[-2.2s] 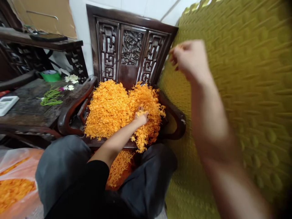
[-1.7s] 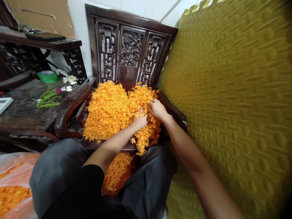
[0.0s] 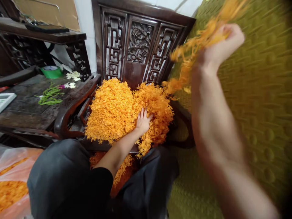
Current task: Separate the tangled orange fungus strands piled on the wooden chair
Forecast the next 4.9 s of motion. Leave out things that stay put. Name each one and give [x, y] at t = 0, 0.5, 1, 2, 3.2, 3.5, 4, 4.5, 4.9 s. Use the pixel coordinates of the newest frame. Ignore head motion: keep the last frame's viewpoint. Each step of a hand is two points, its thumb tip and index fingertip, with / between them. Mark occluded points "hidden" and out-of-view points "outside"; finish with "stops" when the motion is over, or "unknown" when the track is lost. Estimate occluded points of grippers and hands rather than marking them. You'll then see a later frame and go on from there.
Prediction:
orange branched fungus sprig: [201, 44] [200, 53] [200, 69] [111, 119] [100, 132] [96, 136] [99, 133] [95, 132] [94, 130]
left hand: [148, 122]/[153, 114] [149, 127]/[151, 122] [134, 79]/[135, 81] [107, 126]/[108, 112] [108, 116]/[106, 121] [109, 120]/[104, 125] [107, 114]/[102, 121] [101, 107]/[96, 113] [97, 104]/[91, 113]

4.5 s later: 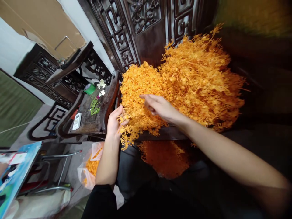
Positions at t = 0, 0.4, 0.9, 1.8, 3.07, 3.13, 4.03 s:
orange branched fungus sprig: [128, 129] [126, 127] [129, 127] [129, 127] [126, 121] [127, 122] [136, 145]
left hand: [124, 105]/[122, 112] [119, 103]/[119, 113] [115, 103]/[118, 113] [112, 102]/[118, 111] [102, 103]/[113, 110] [107, 103]/[118, 111] [110, 135]/[125, 146]
right hand: [143, 99]/[140, 105] [156, 89]/[153, 95] [140, 109]/[144, 114] [145, 109]/[148, 110] [129, 125]/[127, 115] [128, 129]/[125, 119] unknown

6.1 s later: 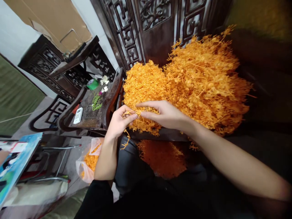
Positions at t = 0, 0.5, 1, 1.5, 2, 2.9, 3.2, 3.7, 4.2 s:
orange branched fungus sprig: [134, 119] [120, 107] [118, 109] [123, 105] [104, 102] [99, 102] [112, 100] [93, 98] [116, 105]
left hand: [139, 116]/[133, 115] [129, 108]/[123, 110] [127, 106]/[121, 108] [131, 107]/[126, 109] [108, 103]/[104, 106] [103, 102]/[100, 107] [123, 103]/[119, 107] [100, 102]/[97, 107] [118, 103]/[122, 105]
right hand: [139, 114]/[136, 109] [161, 87]/[160, 87] [168, 80]/[161, 85] [147, 95]/[149, 107] [151, 104]/[160, 110] [146, 111]/[153, 119] [137, 115]/[133, 111] [144, 112]/[152, 120] [136, 77]/[139, 76]

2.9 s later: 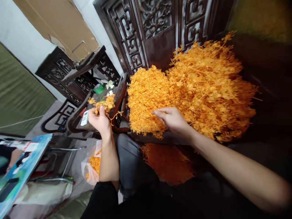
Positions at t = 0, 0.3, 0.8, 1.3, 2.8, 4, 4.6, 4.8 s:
orange branched fungus sprig: [105, 105] [118, 104] [100, 101] [120, 108] [131, 119] [124, 120] [137, 119] [131, 121]
left hand: [109, 105]/[106, 110] [127, 106]/[123, 110] [106, 105]/[103, 110] [122, 106]/[126, 108] [132, 109]/[136, 112] [130, 117]/[134, 123] [141, 120]/[143, 125] [137, 119]/[140, 121]
right hand: [149, 114]/[156, 122] [141, 117]/[136, 113] [147, 115]/[155, 123] [139, 82]/[142, 80] [161, 96]/[159, 95] [164, 87]/[165, 96] [149, 97]/[152, 104] [158, 90]/[160, 97]

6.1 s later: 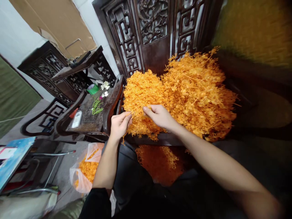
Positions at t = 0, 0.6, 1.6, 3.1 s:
orange branched fungus sprig: [129, 119] [134, 116] [130, 128] [103, 113]
left hand: [132, 114]/[134, 119] [133, 111]/[134, 120] [136, 113]/[137, 119] [104, 110]/[109, 110]
right hand: [142, 108]/[149, 117] [145, 113]/[146, 120] [158, 98]/[156, 99] [147, 81]/[149, 77]

